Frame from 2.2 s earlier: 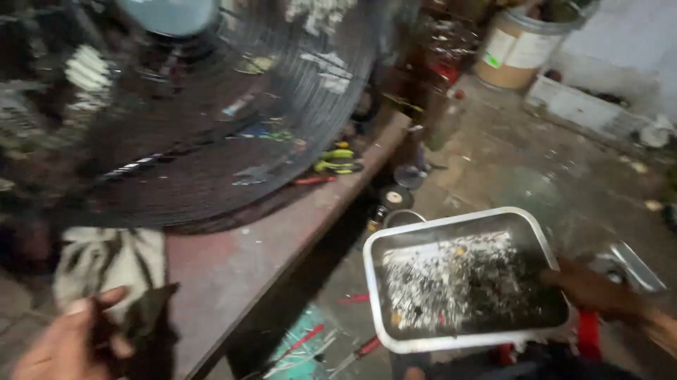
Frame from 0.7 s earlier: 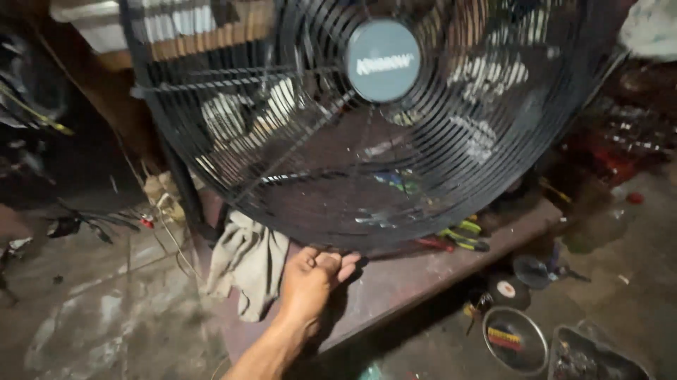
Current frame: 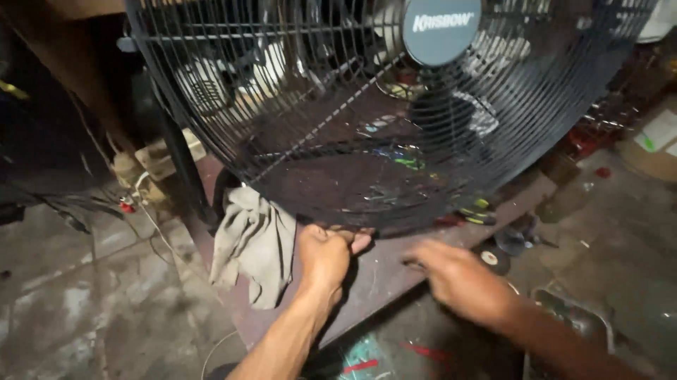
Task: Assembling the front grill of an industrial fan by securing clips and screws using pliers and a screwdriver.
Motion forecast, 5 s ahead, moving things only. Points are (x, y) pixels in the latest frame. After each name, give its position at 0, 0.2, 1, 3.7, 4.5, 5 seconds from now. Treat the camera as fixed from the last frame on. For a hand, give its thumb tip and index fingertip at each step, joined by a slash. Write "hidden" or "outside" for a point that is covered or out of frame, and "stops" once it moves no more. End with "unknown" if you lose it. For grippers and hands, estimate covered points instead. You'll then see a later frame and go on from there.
black Krisbow industrial fan with wire grill: (439, 26) (429, 34) (414, 48) (277, 14) (345, 142) (365, 140)
left hand: (349, 236)/(354, 232) (346, 240)/(347, 235) (347, 245)/(347, 233) (294, 257)/(276, 269) (316, 233)/(306, 226) (309, 235)/(301, 222)
right hand: (432, 275)/(408, 261) (391, 280)/(372, 262) (406, 253)/(396, 238) (431, 226)/(432, 214) (472, 214)/(471, 206) (450, 220)/(450, 209)

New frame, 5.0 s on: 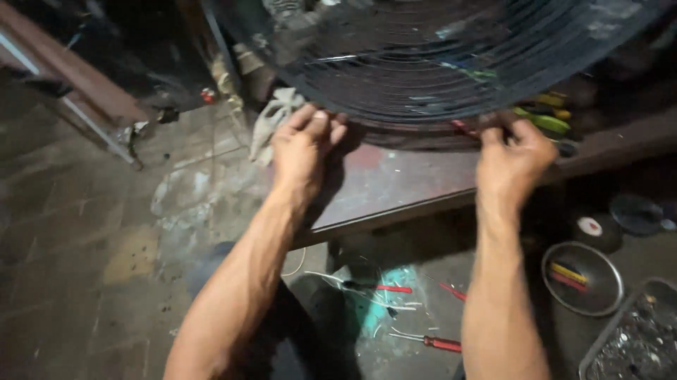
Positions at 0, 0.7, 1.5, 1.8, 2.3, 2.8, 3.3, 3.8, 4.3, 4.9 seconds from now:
black Krisbow industrial fan with wire grill: (434, 42) (415, 45) (411, 40) (420, 19) outside outside outside outside outside outside
left hand: (323, 116)/(322, 106) (311, 123)/(313, 111) (311, 121)/(314, 108) (314, 121)/(317, 107) (328, 122)/(326, 102) (375, 135)/(375, 128) (379, 137)/(377, 120) (391, 135)/(381, 113) (386, 137)/(381, 118) (387, 135)/(380, 119)
right hand: (493, 130)/(495, 115) (482, 136)/(484, 129) (473, 131)/(471, 125) (484, 131)/(485, 124) (476, 129)/(477, 122) (473, 136)/(470, 130) (474, 132)/(472, 127) (476, 133)/(484, 121) (547, 107)/(559, 93) (546, 104)/(556, 85)

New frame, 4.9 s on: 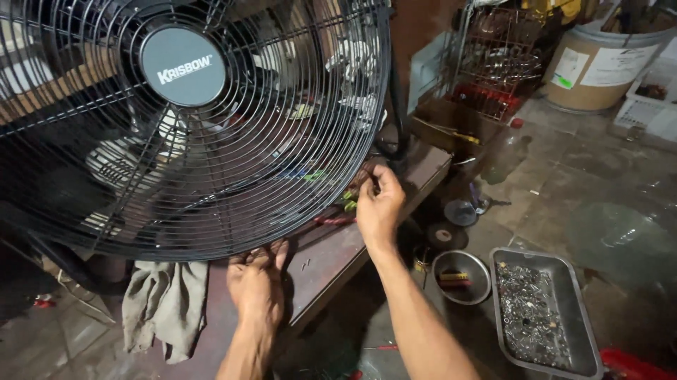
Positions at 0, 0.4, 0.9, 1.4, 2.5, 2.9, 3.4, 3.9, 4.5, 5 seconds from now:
left hand: (266, 254)/(253, 244) (264, 257)/(252, 242) (266, 253)/(248, 245) (266, 254)/(246, 243) (262, 258)/(250, 250) (268, 258)/(254, 240) (267, 254)/(257, 244) (267, 256)/(256, 249) (269, 252)/(261, 247) (303, 208)/(311, 211)
right hand: (364, 183)/(362, 171) (360, 181)/(357, 173) (368, 178)/(361, 179) (362, 189)/(359, 190) (360, 208)/(362, 198) (369, 184)/(371, 174) (366, 179)/(364, 173) (370, 178)/(371, 175) (358, 175)/(358, 168) (357, 174)/(357, 167)

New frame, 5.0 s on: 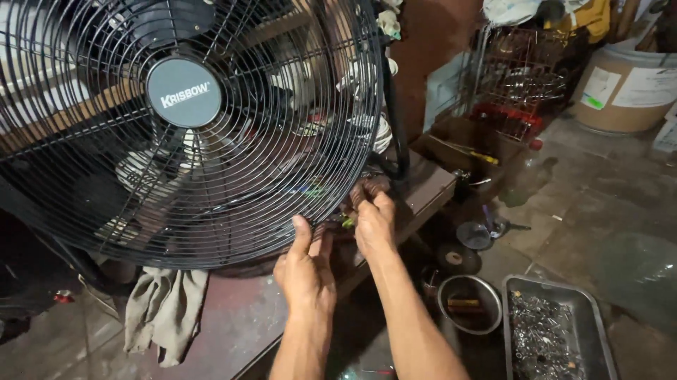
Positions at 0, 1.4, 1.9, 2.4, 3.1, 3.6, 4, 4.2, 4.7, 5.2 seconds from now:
black Krisbow industrial fan with wire grill: (184, 93) (194, 108) (204, 113) (191, 104) (191, 105) (189, 100) (190, 101) (185, 104) (184, 106) (179, 109)
left hand: (297, 223)/(305, 226) (270, 228)/(296, 216) (269, 215)/(298, 205) (265, 206)/(294, 201) (270, 206)/(304, 204) (287, 218)/(293, 202) (264, 205)/(288, 202) (263, 207)/(292, 203) (260, 207)/(289, 207) (255, 207)/(288, 208)
right hand: (356, 191)/(356, 185) outside unknown

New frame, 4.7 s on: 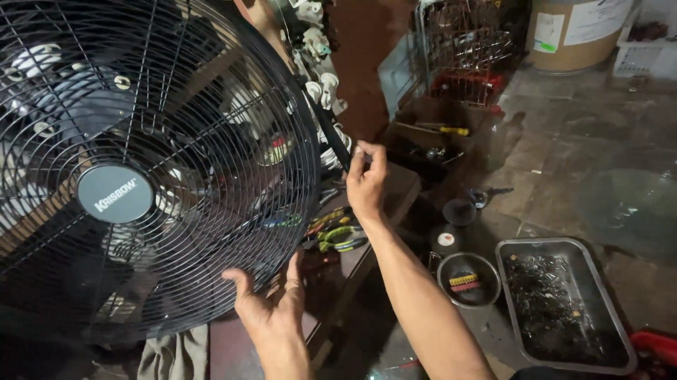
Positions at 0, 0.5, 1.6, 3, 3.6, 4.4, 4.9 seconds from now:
black Krisbow industrial fan with wire grill: (114, 194) (112, 197) (103, 190) (99, 192) (96, 182) (87, 169) (85, 171)
left hand: (223, 269)/(257, 256) (220, 268)/(257, 255) (214, 271)/(255, 259) (286, 261)/(214, 251) (275, 271)/(205, 252) (276, 271)/(199, 242) (277, 266)/(198, 246)
right hand: (358, 154)/(359, 147) (356, 157)/(357, 149) (340, 205)/(339, 193) (311, 225)/(305, 214) (308, 221)/(310, 217) (309, 220)/(307, 213) (304, 219)/(306, 213)

